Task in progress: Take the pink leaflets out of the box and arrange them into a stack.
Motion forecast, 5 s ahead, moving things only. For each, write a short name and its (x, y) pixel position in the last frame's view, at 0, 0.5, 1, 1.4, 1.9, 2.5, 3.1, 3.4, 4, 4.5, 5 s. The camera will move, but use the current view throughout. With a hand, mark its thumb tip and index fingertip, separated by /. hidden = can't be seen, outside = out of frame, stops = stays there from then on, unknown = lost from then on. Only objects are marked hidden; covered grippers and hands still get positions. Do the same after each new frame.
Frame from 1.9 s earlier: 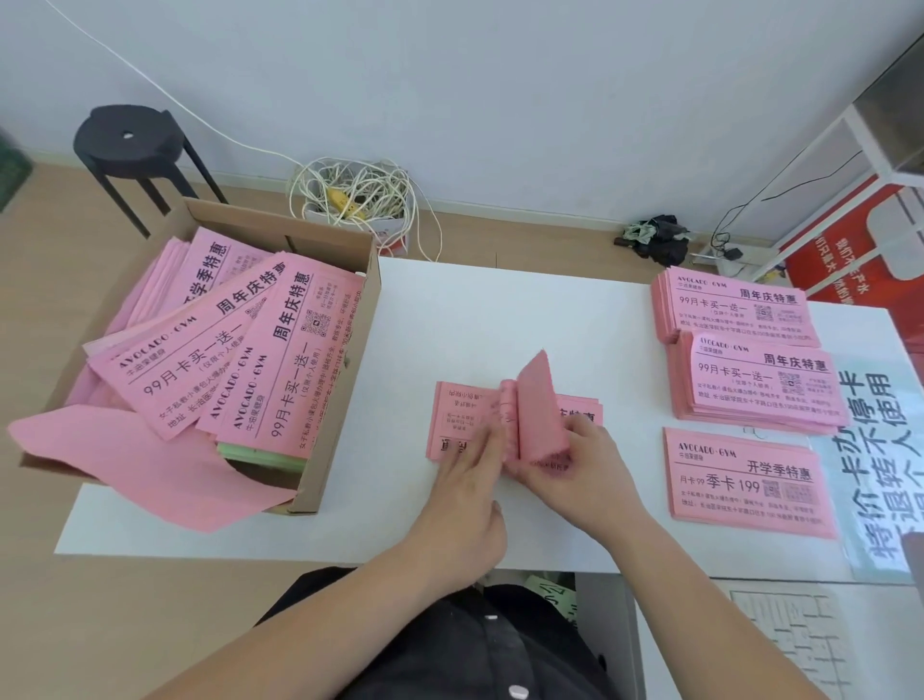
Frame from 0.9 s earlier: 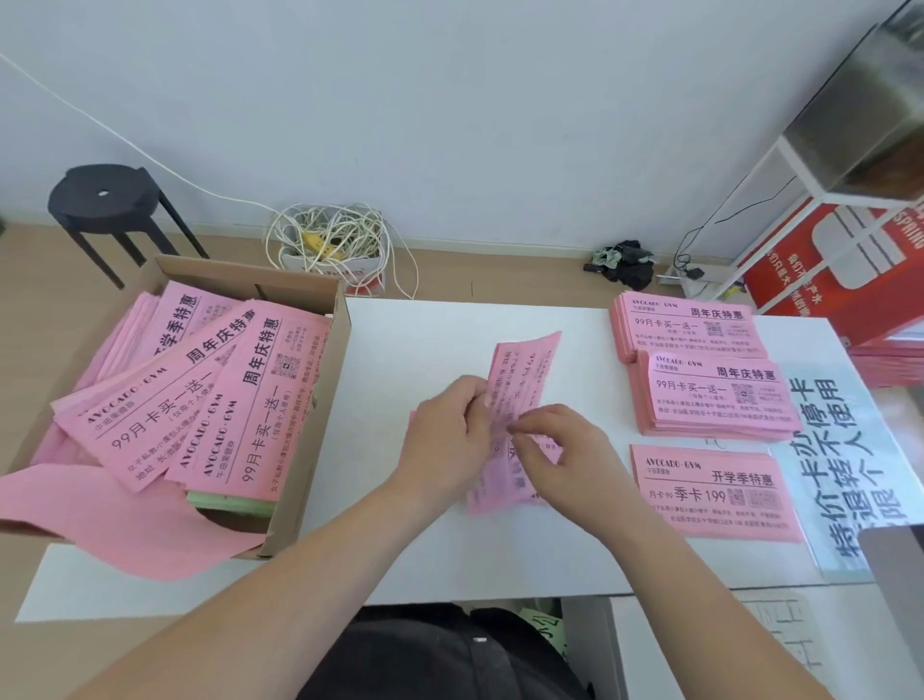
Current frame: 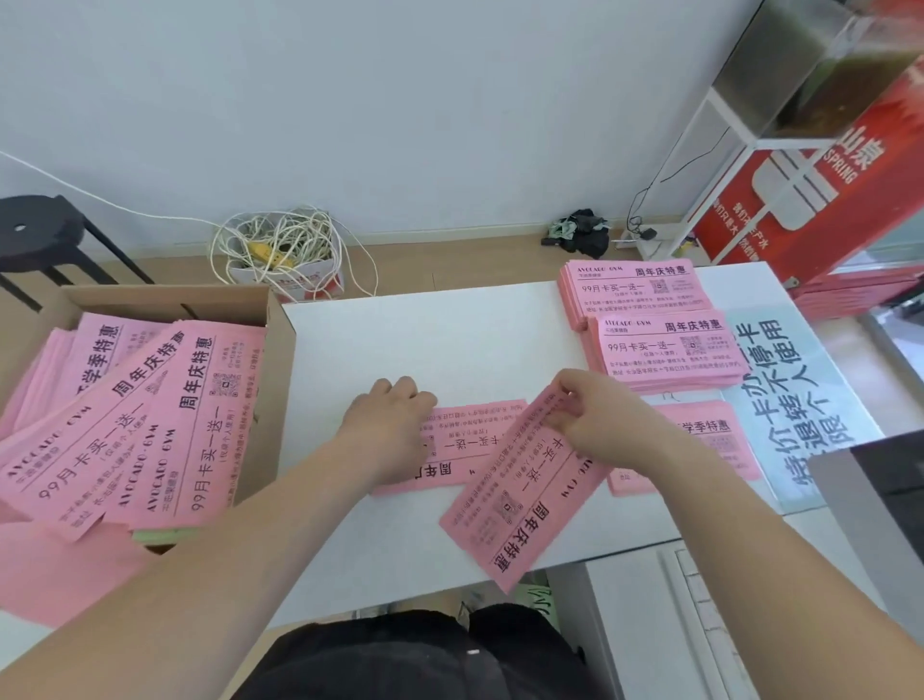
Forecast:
stack of pink leaflets: (448, 445) (425, 445) (454, 432) stops
thin bunch of pink leaflets: (527, 483) (511, 387) (550, 351) (646, 386) (626, 360) (503, 421) (482, 454) (498, 458) (463, 516) (566, 472) (550, 461)
single pink leaflet: hidden (513, 473) (513, 473) (567, 442) (540, 393) (385, 431) (416, 504) (434, 476) (475, 466) (483, 412) (542, 294)
left hand: (429, 441)/(429, 403) (404, 455)/(396, 448) (460, 422)/(466, 406) (539, 388)/(535, 349) (496, 355)/(497, 353) (332, 373)/(346, 368) (361, 463)/(375, 452) (381, 438)/(385, 431) (427, 432)/(420, 430) (424, 376)/(427, 371) (492, 282)/(488, 280)
right hand: (555, 414)/(552, 413) (575, 360)/(570, 353) (602, 374)/(607, 364) (716, 398)/(717, 398) (710, 382)/(716, 377) (485, 336)/(483, 332) (443, 376)/(448, 361) (490, 392)/(471, 364) (478, 388)/(460, 368) (558, 371)/(532, 348) (603, 304)/(597, 331)

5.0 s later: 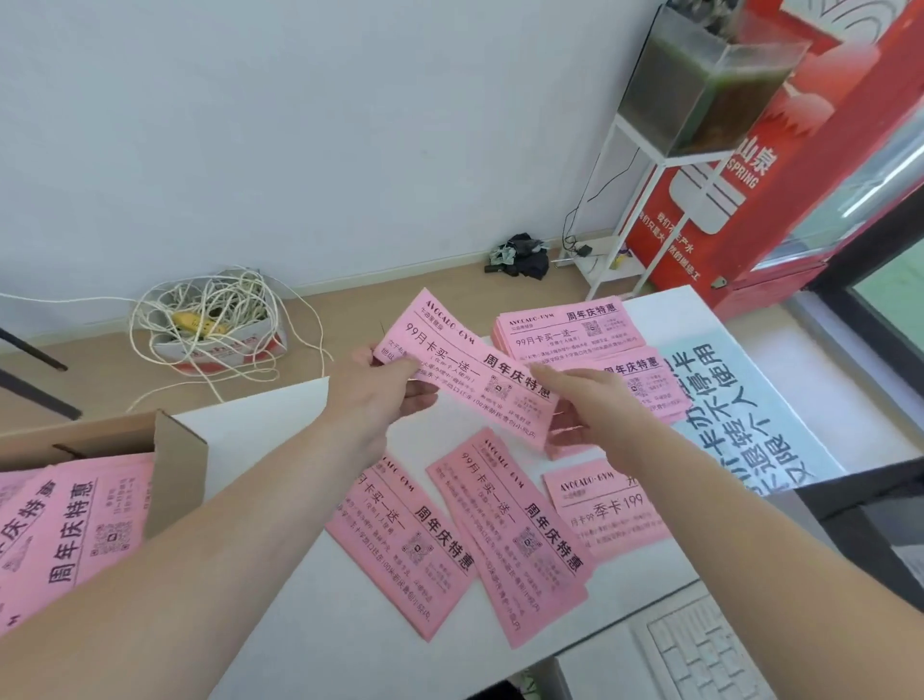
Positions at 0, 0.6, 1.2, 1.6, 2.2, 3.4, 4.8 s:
thin bunch of pink leaflets: (510, 534) (510, 534) (515, 535) (518, 533) (503, 504) (414, 572) (422, 531)
single pink leaflet: (469, 368) (569, 328) (566, 334) (576, 333) stops
left hand: (414, 363)/(411, 359) (526, 345)/(520, 370) (485, 470)/(455, 431) (474, 475)/(466, 463) (447, 478)/(451, 462) (307, 573)/(330, 554) (342, 553)/(337, 523)
right hand: (532, 374)/(532, 398) (634, 323)/(623, 303) (580, 329)/(584, 313) (581, 483)/(569, 474) (566, 520)/(563, 495) (487, 627)/(474, 622) (438, 551)/(454, 587)

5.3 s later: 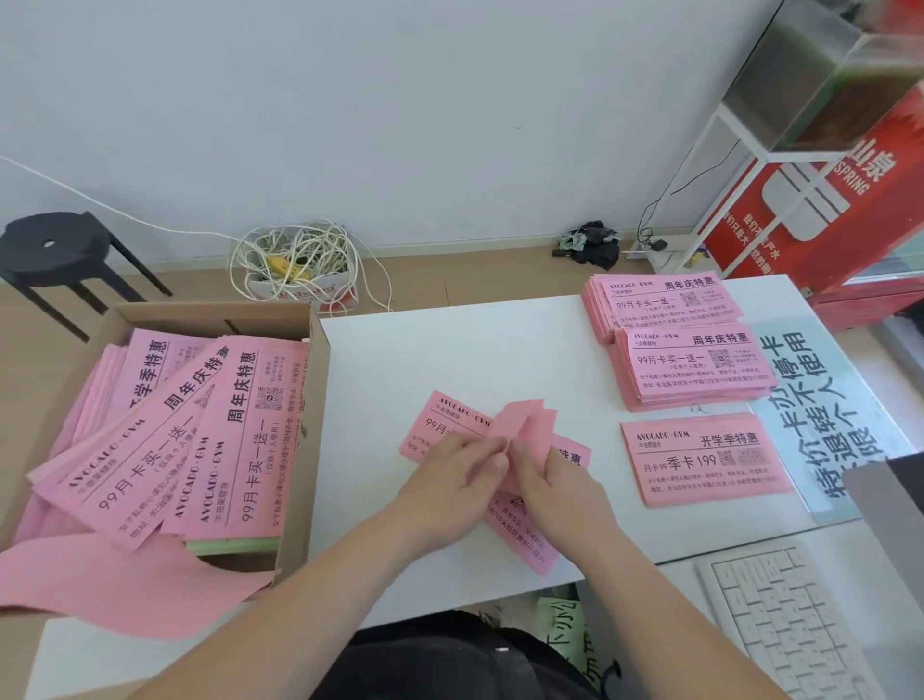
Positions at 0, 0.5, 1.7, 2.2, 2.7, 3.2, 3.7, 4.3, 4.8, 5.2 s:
stack of pink leaflets: (508, 515) (500, 495) (495, 487) (507, 469) (497, 433) (524, 416) (514, 399) (510, 385) (500, 384) (541, 361)
thin bunch of pink leaflets: (513, 440) (495, 433) (517, 443) (507, 462) (495, 430) (520, 414) (510, 397) (506, 386) (500, 388) (539, 369)
left hand: (501, 454)/(509, 457) (460, 417)/(437, 408) (480, 407)/(477, 419) (439, 417)/(448, 413) (443, 439)/(441, 433) (441, 420)/(446, 418) (449, 430)/(442, 399) (458, 396)/(450, 408) (429, 401)/(434, 391) (464, 368)/(467, 316)
right hand: (514, 442)/(528, 485) (493, 431)/(500, 456) (484, 448)/(477, 410) (524, 459)/(539, 406) (551, 431)/(553, 424) (572, 408)/(577, 395) (550, 383)/(561, 372) (561, 350)/(563, 365) (560, 395)/(555, 370) (612, 371)/(621, 318)

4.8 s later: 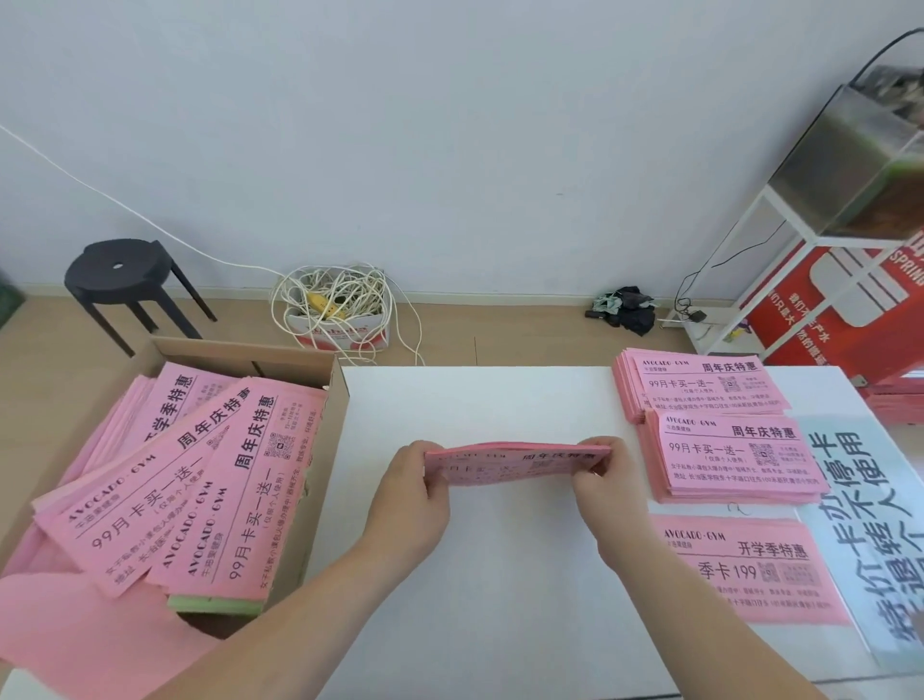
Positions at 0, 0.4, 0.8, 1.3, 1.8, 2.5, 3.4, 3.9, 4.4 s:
stack of pink leaflets: (517, 462) (558, 454) (685, 464) (705, 460) (698, 465) (705, 472) (705, 464) (729, 447) (729, 447)
thin bunch of pink leaflets: (517, 462) (561, 448) (710, 447) (736, 440) (729, 445) (739, 450) (734, 449) hidden hidden
bundle of pink leaflets: (245, 491) (245, 491) (245, 491) (245, 491) (245, 491) (245, 491) (245, 491) (245, 491) (292, 486)
left hand: (441, 468)/(448, 457) (481, 437)/(489, 383) (641, 433)/(625, 388) (688, 436)/(654, 392) (690, 481)/(680, 422) (707, 487)/(679, 412) (632, 454)/(631, 435) (455, 407)/(465, 396) (117, 505)/(142, 483)
right hand: (581, 477)/(578, 449) (640, 458)/(654, 402) (800, 443)/(791, 408) (816, 444)/(807, 414) (742, 499)/(770, 414) (754, 506)/(787, 411) (779, 434)/(779, 400) (492, 394)/(477, 390) (259, 484)/(240, 474)

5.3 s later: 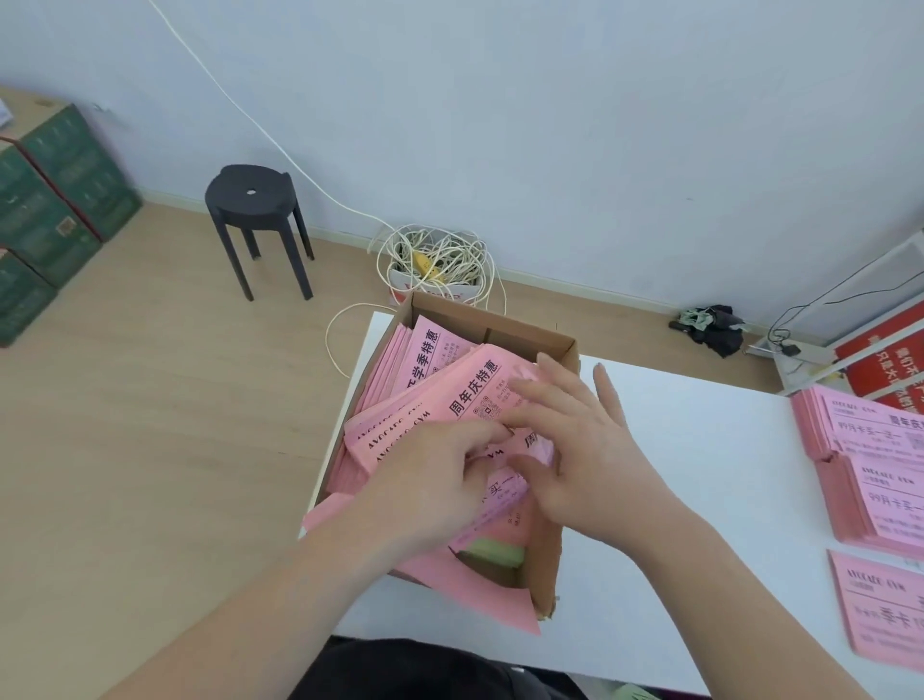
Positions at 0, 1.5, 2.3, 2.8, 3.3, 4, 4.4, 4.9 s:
bundle of pink leaflets: (484, 455) (488, 489) (497, 500) (505, 503) (507, 500) (715, 526) (723, 574) (736, 568)
left hand: (484, 454)/(513, 434) (450, 500)/(496, 473) (466, 490)/(496, 466) (474, 507)/(508, 450) (480, 507)/(507, 473) (636, 496)/(650, 483) (680, 560)/(680, 543) (676, 584)/(689, 555)
right hand: (526, 458)/(499, 429) (518, 472)/(510, 475) (524, 482)/(509, 476) (539, 481)/(499, 409) (553, 457)/(527, 451) (729, 492)/(709, 474) (752, 546)/(757, 496) (710, 581)/(741, 520)

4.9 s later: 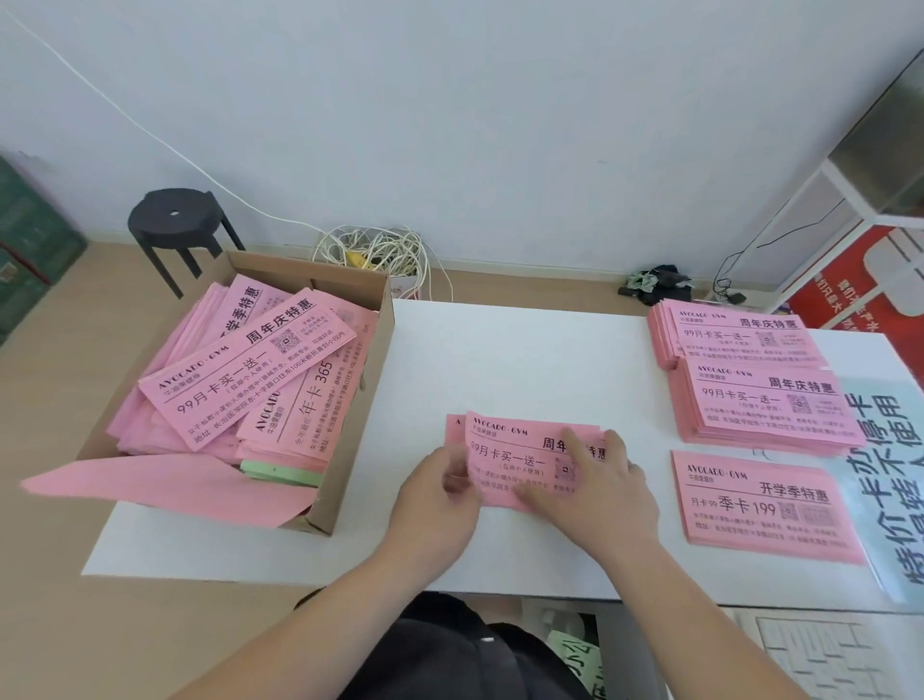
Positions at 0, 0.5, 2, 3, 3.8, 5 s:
bundle of pink leaflets: (528, 462) (524, 461) (537, 457) (545, 439) (557, 412) (772, 388)
left hand: (476, 486)/(486, 456) (452, 502)/(466, 477) (471, 444)/(478, 434) (486, 429)/(479, 404) (478, 406)/(489, 387) (718, 391)/(717, 367)
right hand: (519, 482)/(566, 426) (533, 479)/(566, 428) (576, 470)/(618, 409) (599, 455)/(611, 429) (622, 445)/(617, 431) (852, 400)/(851, 376)

